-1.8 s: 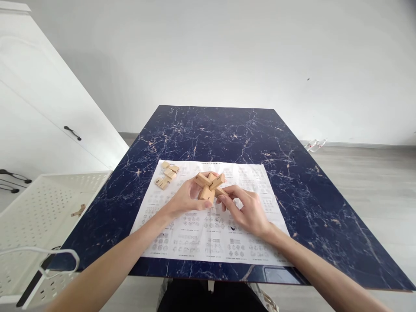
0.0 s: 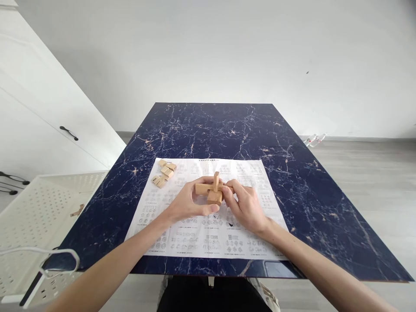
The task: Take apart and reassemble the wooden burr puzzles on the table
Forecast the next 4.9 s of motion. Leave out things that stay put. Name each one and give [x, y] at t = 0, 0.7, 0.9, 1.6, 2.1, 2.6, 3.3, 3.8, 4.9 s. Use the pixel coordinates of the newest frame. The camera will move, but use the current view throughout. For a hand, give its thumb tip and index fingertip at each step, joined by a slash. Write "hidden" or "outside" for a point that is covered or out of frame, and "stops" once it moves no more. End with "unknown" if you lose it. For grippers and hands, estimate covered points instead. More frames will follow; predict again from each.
flat slotted wooden puzzle plate: [216, 182] [213, 183] [213, 184] [210, 192] [217, 200] [222, 191] [227, 182] stops
flat slotted wooden puzzle plate: [214, 196] [211, 198] [211, 199] [209, 204] [212, 197] [205, 188] [206, 187] [206, 187] hidden
flat slotted wooden puzzle plate: [208, 189] [207, 189] [207, 190] [209, 198] [206, 200] [206, 190] [206, 188] [207, 197] [204, 191]
left hand: [220, 210]/[221, 183] [219, 211]/[221, 183] [220, 213]/[220, 181] [216, 223]/[219, 181] [223, 220]/[217, 179] [217, 207]/[206, 171] [216, 206]/[207, 170] [215, 205]/[212, 174] [210, 195]/[202, 198]
right hand: [224, 188]/[228, 199] [222, 190]/[227, 201] [223, 191]/[226, 202] [219, 205]/[220, 208] [223, 198]/[220, 183] [231, 178]/[229, 171] [221, 195]/[216, 185] [220, 201]/[215, 202] [248, 186]/[245, 193]

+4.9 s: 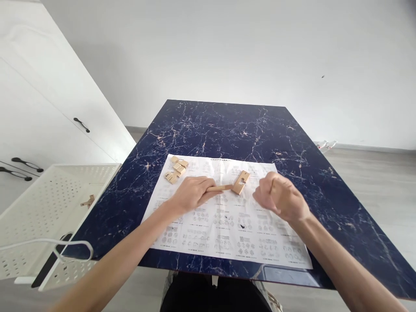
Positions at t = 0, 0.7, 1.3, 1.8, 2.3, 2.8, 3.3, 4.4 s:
flat slotted wooden puzzle plate: [240, 182] [240, 182] [240, 182] [220, 175] hidden hidden hidden hidden
flat slotted wooden puzzle plate: hidden [251, 185] [239, 190] [221, 188] [221, 189] [218, 192] [208, 198] [166, 200]
flat slotted wooden puzzle plate: [218, 188] [214, 179] [217, 189] [215, 184] [215, 185] hidden hidden [159, 205]
left hand: [225, 192]/[215, 196] [215, 180]/[211, 183] [231, 203]/[223, 177] [234, 213]/[225, 167] [233, 211]/[229, 175] [233, 208]/[228, 179] [219, 212]/[216, 179] [184, 204]/[165, 177]
right hand: [267, 185]/[262, 193] [251, 171]/[253, 175] [240, 181]/[235, 178] [233, 194]/[223, 177] [233, 189]/[226, 179] [233, 193]/[225, 180] [233, 193]/[227, 182] [235, 195]/[228, 186]

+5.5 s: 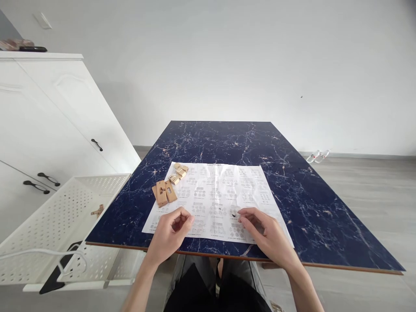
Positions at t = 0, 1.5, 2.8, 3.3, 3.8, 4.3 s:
pale notched wooden puzzle bar: [182, 167] [183, 168] [187, 169] [197, 170] [224, 194] [225, 195]
pale notched wooden puzzle bar: [180, 172] [180, 172] [183, 173] [191, 175] [217, 200] [217, 201]
pale notched wooden puzzle bar: [175, 179] [176, 177] [178, 177] [188, 179] [218, 207] [218, 210]
left hand: [195, 219]/[188, 231] [185, 178]/[182, 163] [189, 178]/[187, 165] [199, 181]/[195, 165] [227, 211]/[224, 188] [229, 214]/[222, 190]

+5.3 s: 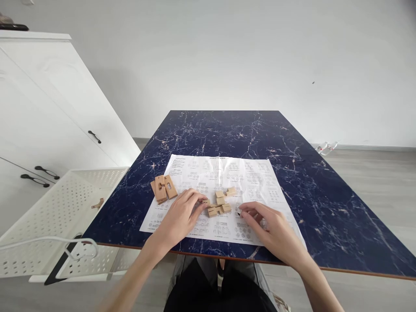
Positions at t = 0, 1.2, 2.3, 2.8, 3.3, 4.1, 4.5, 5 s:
pale notched wooden puzzle bar: [227, 192] [225, 173] [220, 185] [223, 183] stops
pale notched wooden puzzle bar: [220, 199] [207, 170] [204, 168] [210, 165] [234, 165] [239, 160] [224, 174] [220, 176]
pale notched wooden puzzle bar: [219, 210] [219, 210] [219, 210] [219, 210] [219, 210] [218, 171] [223, 169] [222, 178]
left hand: [208, 205]/[209, 203] [206, 159]/[210, 166] [208, 162]/[213, 170] [211, 163]/[215, 175] [226, 197]/[217, 194] [218, 171]/[221, 182] [223, 180]/[228, 179] [228, 191]/[226, 165]
right hand: [244, 213]/[239, 211] [232, 177]/[229, 174] [225, 187]/[225, 184] [224, 187]/[223, 177] [242, 163]/[237, 169] [248, 158]/[242, 169] [233, 173]/[230, 177] [228, 176]/[232, 183]

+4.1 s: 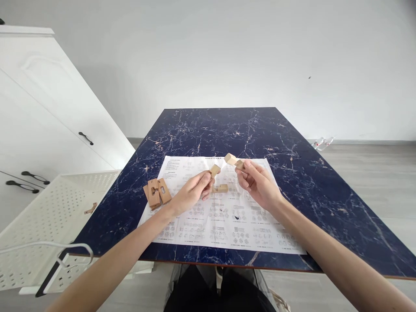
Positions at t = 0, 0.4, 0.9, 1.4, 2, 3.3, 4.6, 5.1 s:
pale notched wooden puzzle bar: [219, 189] [219, 189] [219, 189] [219, 189] [219, 189] [219, 189] [219, 189] [224, 179]
pale notched wooden puzzle bar: [235, 162] [219, 177] [216, 180] [220, 179] [218, 182] [218, 187] [206, 170] [208, 171]
pale notched wooden puzzle bar: [213, 175] [219, 173] [218, 182] [221, 185] [218, 192] [221, 194] [209, 176] [210, 177]
left hand: [213, 175]/[217, 186] [219, 184]/[224, 182] [225, 196]/[222, 167] [230, 200]/[225, 172] [220, 182]/[223, 180] [230, 212]/[226, 182] [217, 181]/[211, 166] [220, 185]/[211, 165]
right hand: [245, 160]/[239, 172] [229, 177]/[226, 180] [224, 180]/[229, 186] [227, 172]/[233, 190] [223, 182]/[230, 198] [223, 181]/[225, 198] [225, 179]/[229, 183] [224, 181]/[226, 178]

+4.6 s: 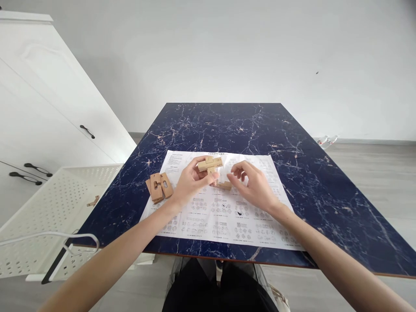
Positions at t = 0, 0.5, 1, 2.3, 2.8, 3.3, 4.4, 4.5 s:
pale notched wooden puzzle bar: [224, 185] [229, 174] [227, 175] [224, 181] [224, 182] [264, 156] [275, 160] [275, 160]
pale notched wooden puzzle bar: [210, 164] [212, 165] [215, 171] [219, 182] [220, 182] [264, 155] [273, 163] [273, 163]
pale notched wooden puzzle bar: [212, 171] [214, 171] [218, 178] [223, 187] [224, 187] [264, 157] [271, 165] [271, 165]
left hand: [220, 176]/[214, 161] [223, 180]/[214, 160] [229, 189]/[220, 164] [232, 203]/[229, 171] [232, 201]/[228, 166] [217, 180]/[217, 166] [174, 194]/[166, 170] [177, 194]/[170, 170]
right hand: [229, 174]/[232, 178] [227, 177]/[229, 173] [229, 180]/[227, 174] [229, 183]/[241, 194] [229, 177]/[242, 196] [259, 154]/[260, 159] [240, 163]/[243, 171] [240, 163]/[242, 172]

